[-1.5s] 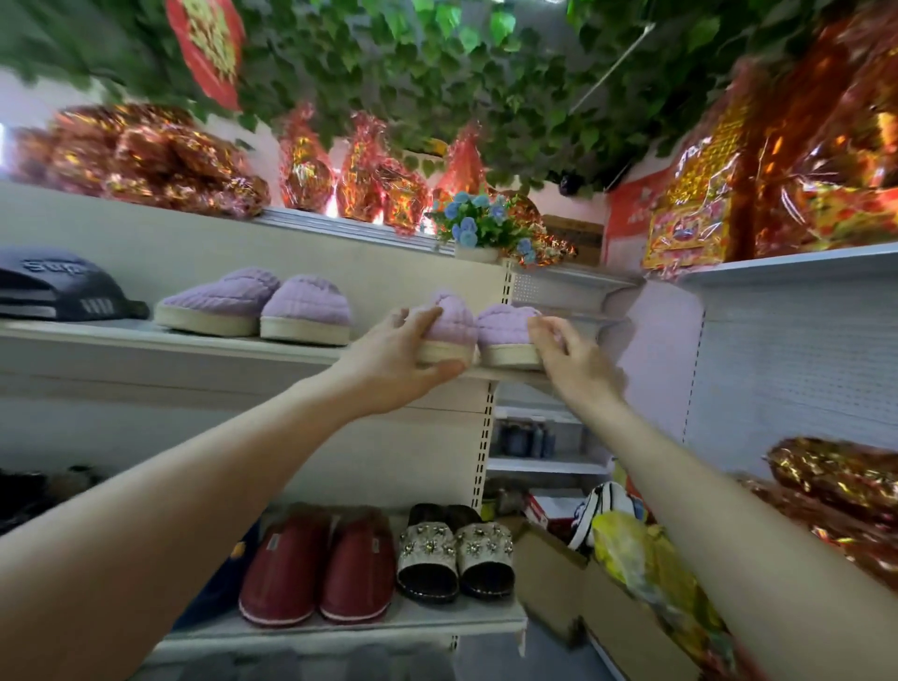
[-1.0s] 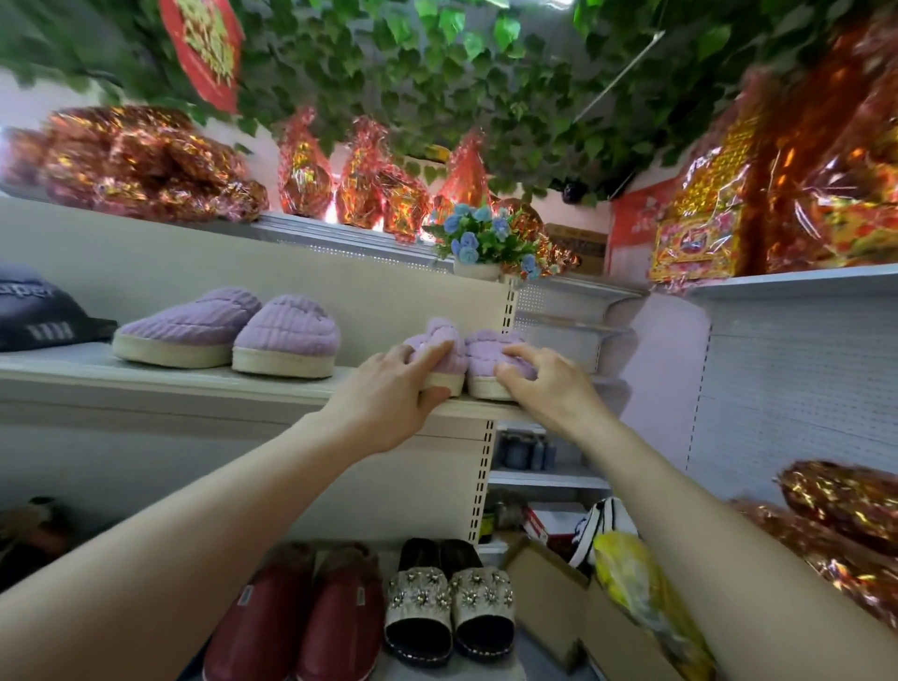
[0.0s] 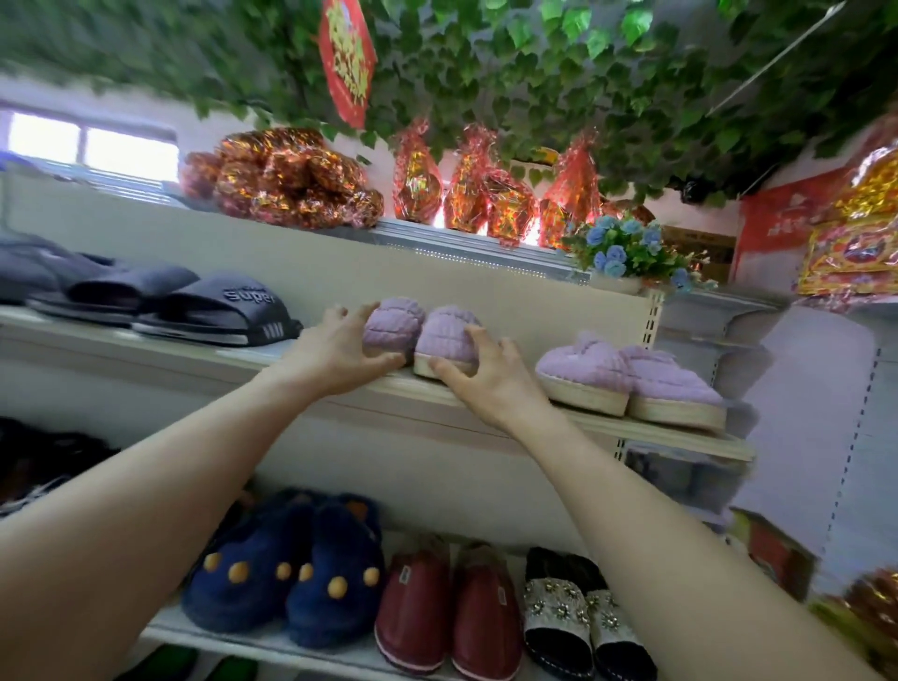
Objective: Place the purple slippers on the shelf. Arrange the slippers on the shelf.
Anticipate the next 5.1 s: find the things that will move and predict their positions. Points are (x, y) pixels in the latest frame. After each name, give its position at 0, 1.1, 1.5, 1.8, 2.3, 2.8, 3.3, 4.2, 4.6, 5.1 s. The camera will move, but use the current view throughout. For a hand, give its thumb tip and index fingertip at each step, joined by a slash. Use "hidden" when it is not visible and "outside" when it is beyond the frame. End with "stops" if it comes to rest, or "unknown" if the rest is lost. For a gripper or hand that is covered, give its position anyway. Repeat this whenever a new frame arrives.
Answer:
grey Super slide: (112, 295) (112, 295) (126, 285) (182, 294) (176, 297) (198, 302) stops
grey Super slide: (220, 310) (220, 310) (241, 306) (272, 310) (278, 307) (308, 313) stops
grey plush slipper: (28, 270) (28, 270) (28, 270) (28, 270) (28, 270) (25, 267) (51, 266) (78, 270) (113, 278) (113, 278)
left hand: (403, 355)/(375, 303) (130, 292)/(122, 234) (119, 312)/(141, 262) (169, 317)/(185, 281) (112, 310)/(128, 266) outside outside outside outside outside
right hand: (431, 362)/(464, 328) (158, 299)/(216, 259) (131, 323)/(190, 285) (168, 328)/(220, 292) (178, 316)/(221, 286) outside outside outside outside outside

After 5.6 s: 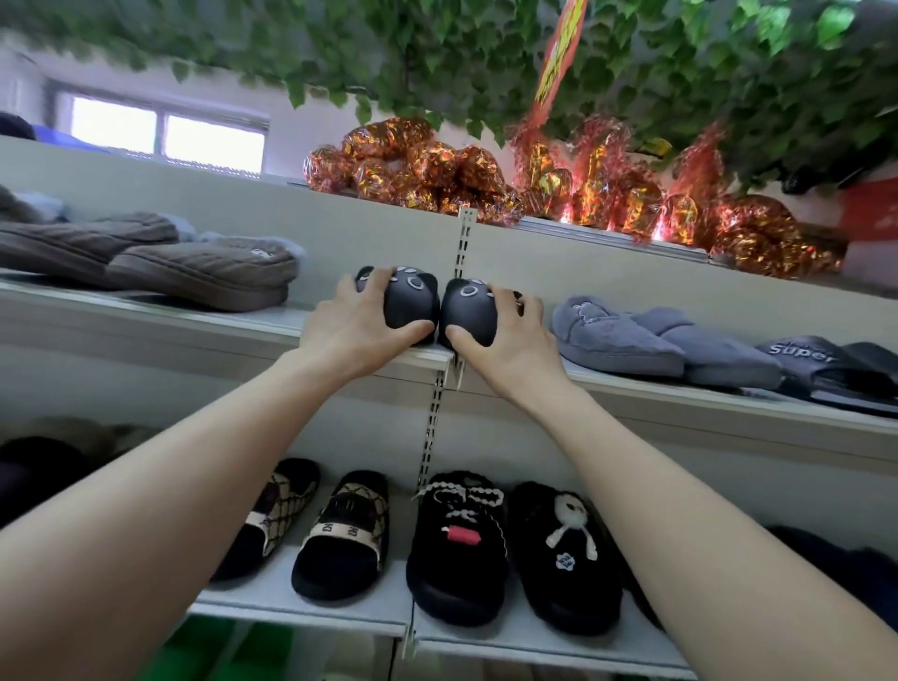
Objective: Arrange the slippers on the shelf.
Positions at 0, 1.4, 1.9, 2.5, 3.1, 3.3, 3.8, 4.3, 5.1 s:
black cat-face slipper: (473, 310) (405, 303) (405, 303) hidden hidden hidden hidden hidden hidden
brown ribbed fur-lined slipper: (77, 247) (106, 245) (156, 253) (180, 259) stops
brown ribbed fur-lined slipper: (203, 272) (219, 266) (246, 269) (263, 273) (263, 273) (263, 273) (263, 273) (263, 273) hidden
brown ribbed slipper: hidden outside outside outside outside outside outside (25, 225) (25, 225)
left hand: (431, 322)/(394, 270) (85, 253)/(88, 215) (130, 262)/(130, 231) outside outside outside outside outside outside
right hand: (452, 327)/(490, 287) (118, 269)/(181, 246) (165, 278)/(213, 254) outside outside outside outside outside outside

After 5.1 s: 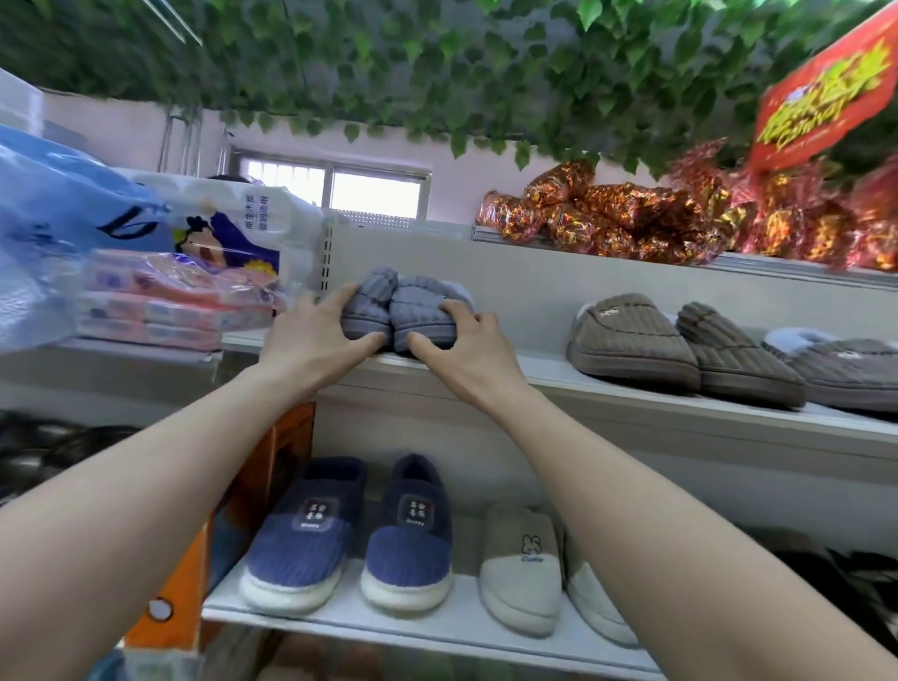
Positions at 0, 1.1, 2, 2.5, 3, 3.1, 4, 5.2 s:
blue-grey ribbed slipper: (368, 307) (384, 330) (384, 330) (384, 330) hidden hidden hidden hidden
blue-grey ribbed slipper: (427, 313) (481, 342) (481, 342) (481, 342) (481, 342) (481, 342) (481, 342) hidden
blue white-soled slipper: (306, 534) (306, 534) (330, 525) (329, 533) (329, 533) (329, 533) (329, 533) hidden
white bunny slipper: (521, 567) (521, 567) (521, 567) (521, 567) (525, 557) (523, 559) (541, 575) (541, 575)
white bunny slipper: (600, 597) (600, 597) (600, 597) (600, 597) (589, 566) (586, 569) (575, 575) (575, 575)
dark brown leather slipper: (824, 610) (824, 610) (824, 610) (824, 610) (824, 610) (824, 610) (824, 610) (778, 589)
left hand: (385, 335)/(356, 283) (331, 549)/(316, 486) (340, 592)/(319, 525) (487, 608)/(479, 537) (555, 606)/(508, 548) (552, 606)/(503, 548) (591, 616)/(538, 550) (806, 663)/(717, 577)
right hand: (410, 337)/(440, 306) (396, 565)/(425, 505) (368, 584)/(424, 526) (573, 617)/(607, 571) (587, 614)/(611, 563) (586, 617)/(606, 564) (685, 615)/(687, 560) (827, 664)/(832, 589)

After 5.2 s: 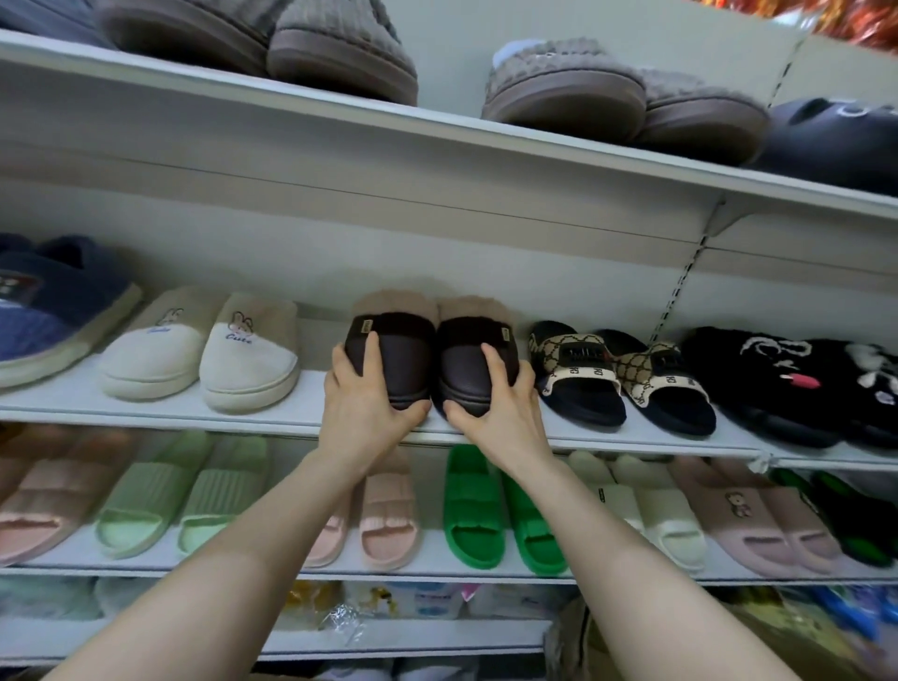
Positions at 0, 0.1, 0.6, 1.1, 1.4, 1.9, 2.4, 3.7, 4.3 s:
dark brown leather slipper: (477, 354) (476, 353) (448, 354) (448, 354) (448, 354) (448, 354) (448, 354) (448, 354) hidden
beige patterned black slide: (575, 374) (575, 374) (594, 377) (587, 376) (597, 380) (598, 380) (598, 380) (598, 380) hidden
black plush slipper with pink charm: (765, 382) (765, 382) (765, 382) (765, 382) (765, 382) (765, 382) (777, 385) (823, 391) (858, 403)
black plush slipper with doll: (863, 393) (863, 393) (863, 393) (863, 393) (863, 393) (863, 393) (862, 392) (847, 397) (819, 393)
left hand: (427, 404)/(369, 337) (425, 404)/(368, 336) (614, 410)/(578, 340) (639, 420)/(578, 364) (645, 427)/(589, 369) (691, 391)/(628, 347) (863, 425)/(776, 363) (872, 424)/(826, 363) outside
right hand: (447, 404)/(487, 343) (450, 405)/(486, 342) (658, 402)/(694, 355) (661, 418)/(687, 363) (660, 421)/(681, 367) (763, 398)/(766, 355) (868, 424)/(894, 370) outside outside

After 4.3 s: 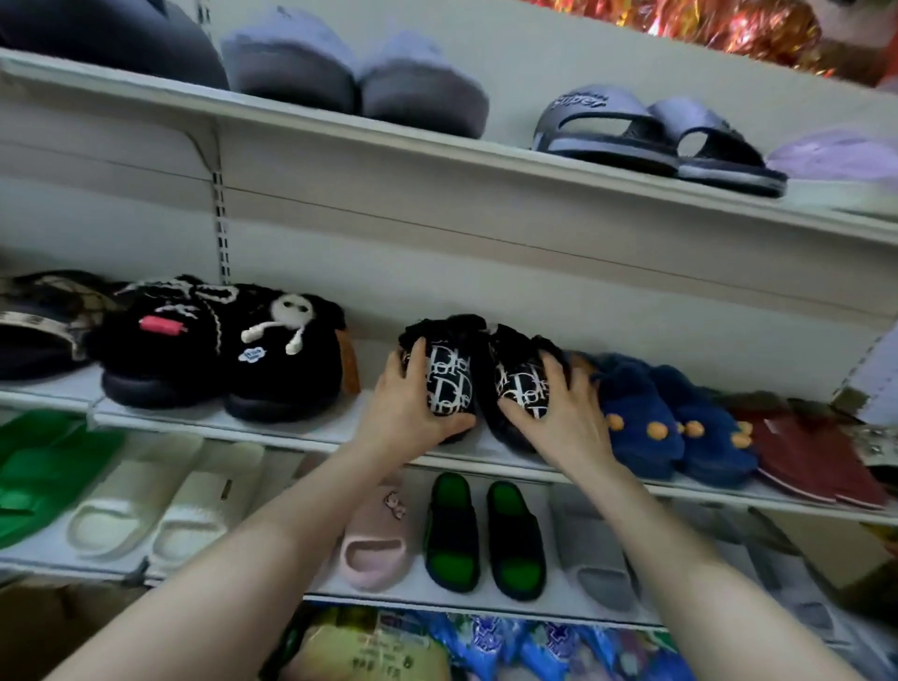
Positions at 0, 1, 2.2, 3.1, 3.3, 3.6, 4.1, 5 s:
black slipper with white lettering: (441, 374) (418, 367) (415, 376) (415, 376) (415, 376) (415, 376) hidden hidden
black slipper with white lettering: (519, 386) (494, 380) (501, 387) (501, 387) (501, 387) (501, 387) (501, 387) hidden
navy slipper with orange balls: (634, 414) (634, 414) (621, 411) (593, 404) (596, 405) (582, 414) stops
navy slipper with orange balls: (704, 425) (704, 425) (680, 412) (653, 409) (654, 412) (670, 423) stops
red leather slipper: (779, 447) (779, 447) (779, 447) (779, 447) (779, 447) (779, 447) (758, 442) (728, 436)
red leather slipper: (842, 455) (842, 455) (842, 455) (842, 455) (842, 455) (842, 455) (812, 446) (777, 438)
left hand: (474, 417)/(418, 336) (448, 409)/(390, 338) (691, 450)/(623, 385) (636, 455)/(605, 397) (642, 458)/(605, 399) (723, 454)/(712, 393) (836, 495)/(778, 427) outside
right hand: (504, 400)/(546, 351) (468, 407)/(504, 356) (680, 458)/(690, 397) (651, 458)/(653, 415) (651, 460)/(651, 412) (781, 439)/(789, 394) (819, 485)/(816, 434) outside

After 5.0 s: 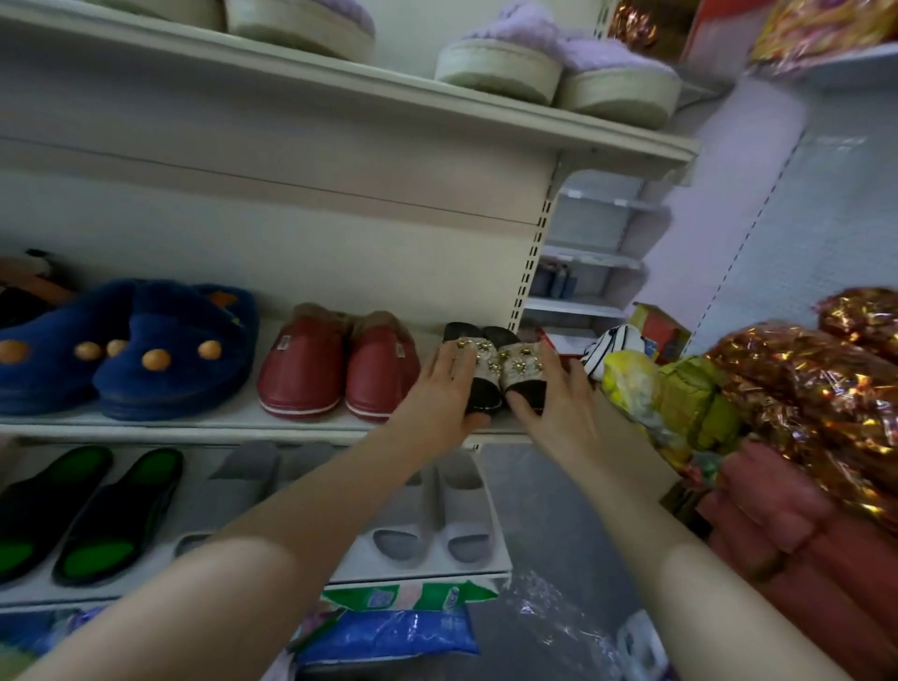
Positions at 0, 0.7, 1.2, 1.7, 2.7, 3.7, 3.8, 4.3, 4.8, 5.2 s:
small grey rubber slide: (401, 517) (401, 517) (401, 517) (406, 496) (418, 504) stops
grey embossed rubber slide: (227, 498) (227, 498) (227, 498) (227, 498) (240, 500) (250, 506) stops
grey embossed rubber slide: (302, 470) (302, 470) (302, 470) (302, 470) (302, 512) stops
black and green slide: (45, 511) (45, 511) (45, 511) (45, 511) (45, 511) (45, 511) (45, 511) (50, 504) (63, 513) (76, 512)
left hand: (485, 415)/(468, 344) (477, 414)/(471, 358) (417, 591)/(409, 519) (433, 552)/(400, 475) (257, 554)/(229, 508) (261, 567)/(229, 499) (254, 567)/(228, 505) (44, 551)/(22, 501) (24, 563)/(29, 500) (38, 569)/(39, 504)
right hand: (509, 393)/(541, 344) (517, 397)/(531, 352) (468, 574)/(487, 521) (443, 536)/(475, 489) (297, 532)/(325, 474) (278, 535)/(313, 483) (279, 534)/(314, 484) (116, 548)/(147, 493) (80, 552)/(114, 494) (101, 548)/(128, 493)

